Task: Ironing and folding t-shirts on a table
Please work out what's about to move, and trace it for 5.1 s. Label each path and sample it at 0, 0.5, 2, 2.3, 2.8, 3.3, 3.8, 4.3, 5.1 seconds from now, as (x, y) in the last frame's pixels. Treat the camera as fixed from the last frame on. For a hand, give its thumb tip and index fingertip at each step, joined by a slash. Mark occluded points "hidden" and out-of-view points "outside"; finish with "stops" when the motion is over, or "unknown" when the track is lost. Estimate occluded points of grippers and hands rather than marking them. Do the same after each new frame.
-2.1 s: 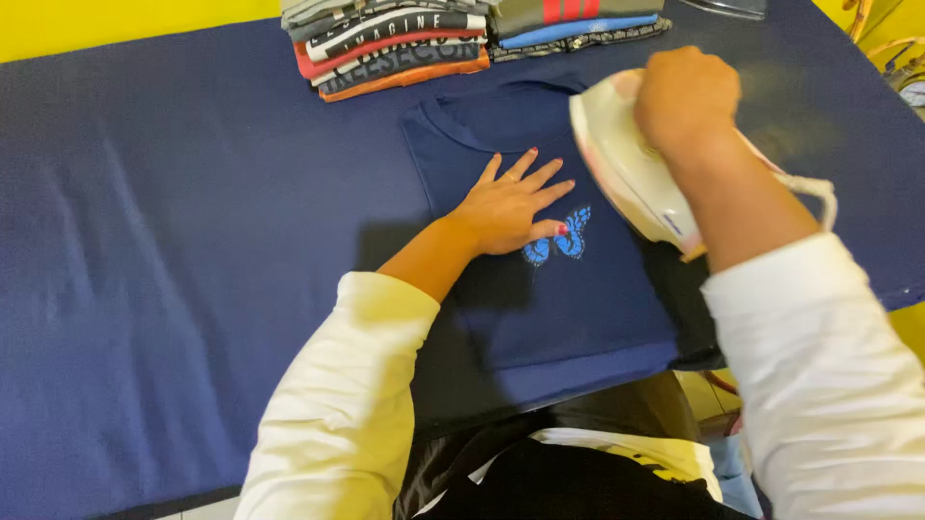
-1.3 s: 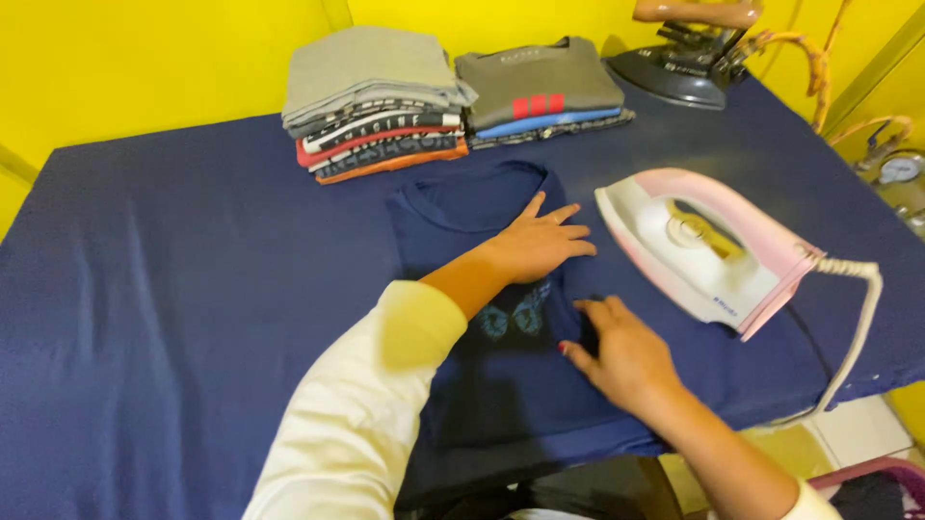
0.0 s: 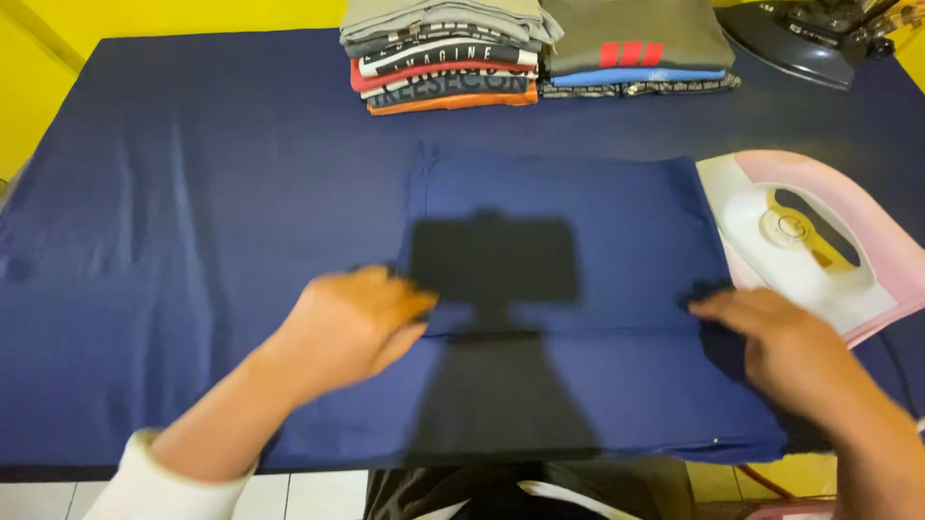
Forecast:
left hand: (421, 327)/(426, 307) (448, 171)/(424, 156) (458, 195)/(442, 168) (506, 350)/(521, 288) (549, 342)/(559, 255) (514, 366)/(552, 299) (484, 185)/(486, 160) (440, 157)/(431, 150) (511, 213)/(509, 165)
right hand: (766, 352)/(693, 310) (684, 150)/(685, 150) (602, 198)/(608, 171) (590, 308)/(580, 251) (569, 330)/(560, 245) (558, 343)/(544, 279) (641, 178)/(633, 163) (700, 162)/(709, 151) (608, 210)/(611, 165)

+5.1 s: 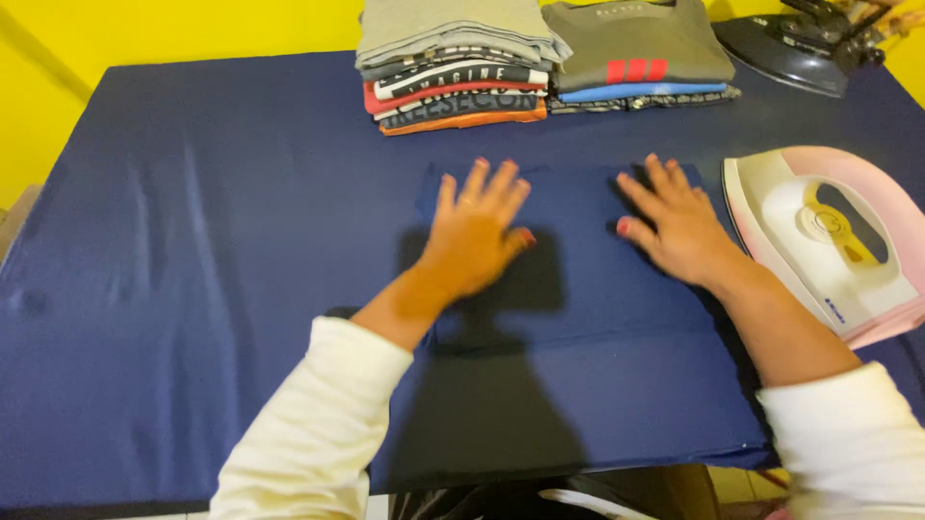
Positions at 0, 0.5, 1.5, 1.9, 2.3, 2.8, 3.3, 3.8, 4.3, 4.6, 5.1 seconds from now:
pink and white iron: (831, 241) (831, 241) (697, 258) (541, 205) (605, 177) (689, 250) (758, 194) (665, 240) (503, 309) (623, 333) (629, 283)
left hand: (529, 234)/(524, 186) (523, 359)/(544, 258) (461, 252)/(445, 194) (461, 263)/(430, 186) (465, 236)/(448, 173) (513, 247)/(507, 197) (508, 246)/(502, 200) (454, 210)/(475, 192) (462, 216)/(468, 173) (483, 224)/(497, 175) (520, 268)/(526, 221)
right hand: (621, 226)/(621, 182) (644, 326)/(638, 256) (743, 244)/(765, 216) (566, 180)/(578, 162) (645, 146)/(646, 135) (739, 228)/(747, 217) (803, 175)/(822, 162) (708, 238)/(741, 209) (562, 293)/(549, 281) (684, 326)/(702, 310) (700, 261)/(706, 262)

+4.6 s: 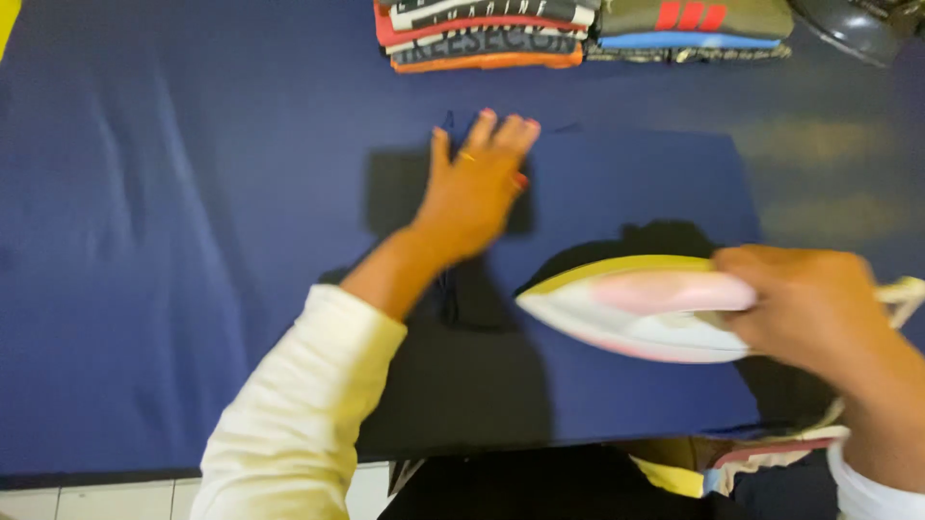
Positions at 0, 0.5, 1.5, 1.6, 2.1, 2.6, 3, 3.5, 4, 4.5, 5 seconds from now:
pink and white iron: (650, 308) (659, 260) (711, 164) (738, 173) (749, 201) (761, 128) (783, 178) (692, 154) (768, 202) (531, 137) (690, 185)
navy t-shirt with butterfly print: (596, 220) (596, 220) (596, 220) (596, 220) (596, 220) (596, 220) (596, 220) (596, 220) (606, 225) (554, 237) (611, 239)
left hand: (512, 182)/(534, 129) (548, 233)/(558, 181) (583, 300)/(561, 191) (582, 300)/(561, 191) (538, 223)/(517, 150) (537, 226)/(520, 151) (583, 257)/(578, 172) (567, 255)/(534, 166) (464, 140)/(469, 128) (398, 91)/(410, 74) (482, 153)/(491, 123)
right hand: (712, 304)/(734, 291) (738, 241)/(746, 243) (766, 149)/(777, 128) (801, 167)/(809, 145) (793, 194)/(818, 174) (818, 112)/(822, 90) (853, 176)/(865, 159) (757, 132)/(763, 118) (820, 199)/(838, 174) (545, 117)/(570, 83) (739, 171)/(748, 149)

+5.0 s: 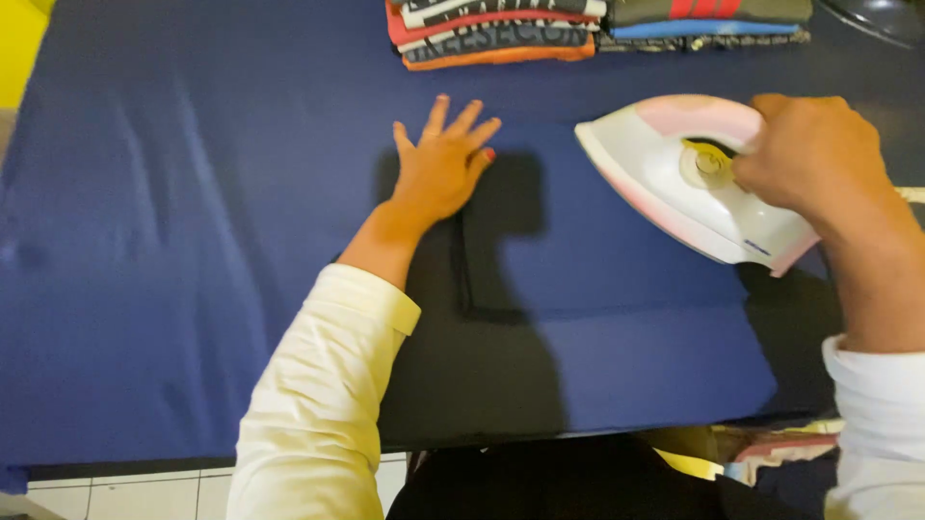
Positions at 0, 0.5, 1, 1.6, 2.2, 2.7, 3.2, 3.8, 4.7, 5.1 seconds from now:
pink and white iron: (701, 178) (543, 284) (674, 230) (772, 133) (770, 227) (808, 137) (870, 156) stops
navy t-shirt with butterfly print: (593, 228) (593, 228) (593, 228) (593, 228) (593, 228) (593, 228) (593, 228) (622, 226) (529, 216) (543, 216)
left hand: (490, 152)/(498, 122) (483, 160)/(484, 132) (604, 248)/(595, 159) (570, 254)/(564, 173) (562, 262)/(559, 175) (558, 263)/(556, 177) (630, 271)/(636, 199) (640, 268)/(648, 203) (491, 176)/(459, 116) (510, 163)/(498, 95)
right hand: (751, 162)/(761, 139) (597, 272)/(579, 259) (725, 219)/(734, 205) (816, 130)/(809, 107) (802, 221)/(843, 209) (865, 133)/(871, 109) (735, 167)/(759, 104) (751, 219)/(766, 212) (518, 244)/(512, 182) (586, 181)/(601, 139)

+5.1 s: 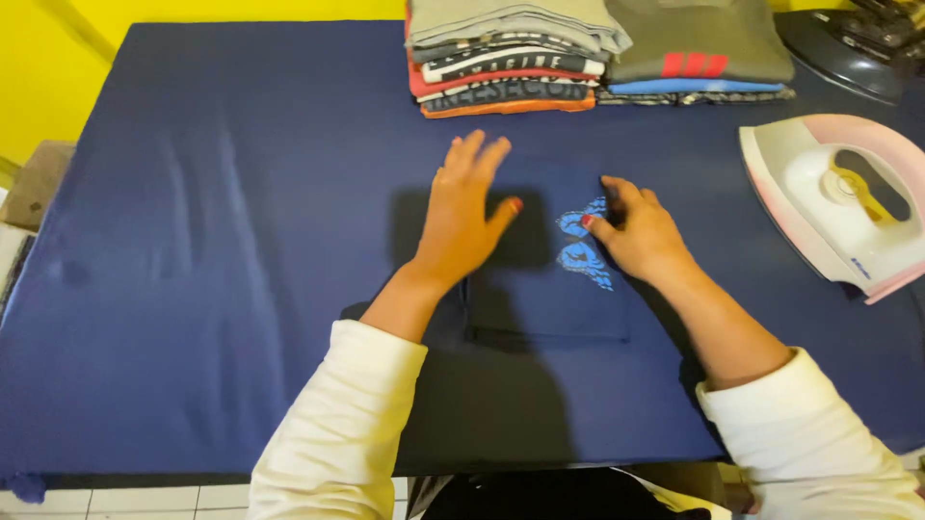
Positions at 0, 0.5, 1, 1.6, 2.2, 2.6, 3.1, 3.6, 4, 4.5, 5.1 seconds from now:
pink and white iron: (846, 199) (846, 199) (846, 199) (829, 204) (625, 163) (641, 185) (714, 310) (703, 166) (775, 200) (839, 214) (839, 214)
navy t-shirt with butterfly print: (546, 253) (635, 236) (635, 236) (635, 236) (635, 236) (635, 236) (635, 236) (635, 236) (635, 236) (644, 234) (610, 128)
left hand: (517, 203)/(507, 144) (583, 211)/(594, 155) (614, 280)/(586, 180) (614, 376)/(653, 294) (593, 406)/(628, 318) (589, 407)/(628, 346) (611, 236)/(626, 187) (595, 297)/(599, 227) (599, 291)/(600, 224) (618, 252)/(618, 208) (493, 134)/(588, 146)
right hand: (588, 222)/(603, 185) (733, 162)/(762, 109) (626, 292)/(647, 176) (855, 185)/(898, 157) (655, 144)/(668, 123) (659, 165)/(678, 142) (796, 303)/(823, 317) (753, 138)/(760, 127) (834, 177)/(840, 164) (679, 227)/(708, 229) (711, 226)/(672, 154)

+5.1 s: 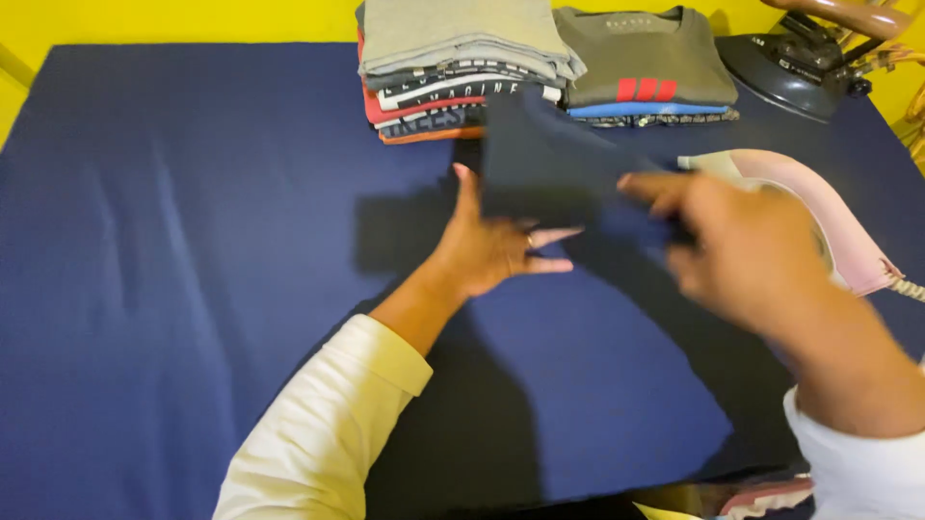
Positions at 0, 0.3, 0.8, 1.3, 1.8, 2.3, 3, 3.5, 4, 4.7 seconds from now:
pink and white iron: (802, 217) (802, 217) (802, 217) (739, 246) (532, 242) (607, 335) (641, 197) (649, 326) (531, 245) (516, 370)
navy t-shirt with butterfly print: (578, 173) (567, 279) (655, 316) (669, 374) stops
left hand: (454, 163)/(551, 171) (508, 210)/(495, 171) (596, 369)/(613, 295) (537, 425)/(519, 335) (532, 431)/(505, 356) (529, 428)/(519, 357) (531, 428)/(520, 360) (531, 431)/(521, 366) (525, 423)/(512, 365) (446, 407)/(397, 377)
right hand: (676, 251)/(634, 181) (622, 377)/(582, 345) (644, 264)/(636, 237) (785, 238)/(796, 204) (559, 204)/(561, 201) (640, 322)/(646, 292) (684, 169)/(698, 159) (696, 320)/(706, 296) (567, 220)/(559, 209) (537, 359)/(529, 354)

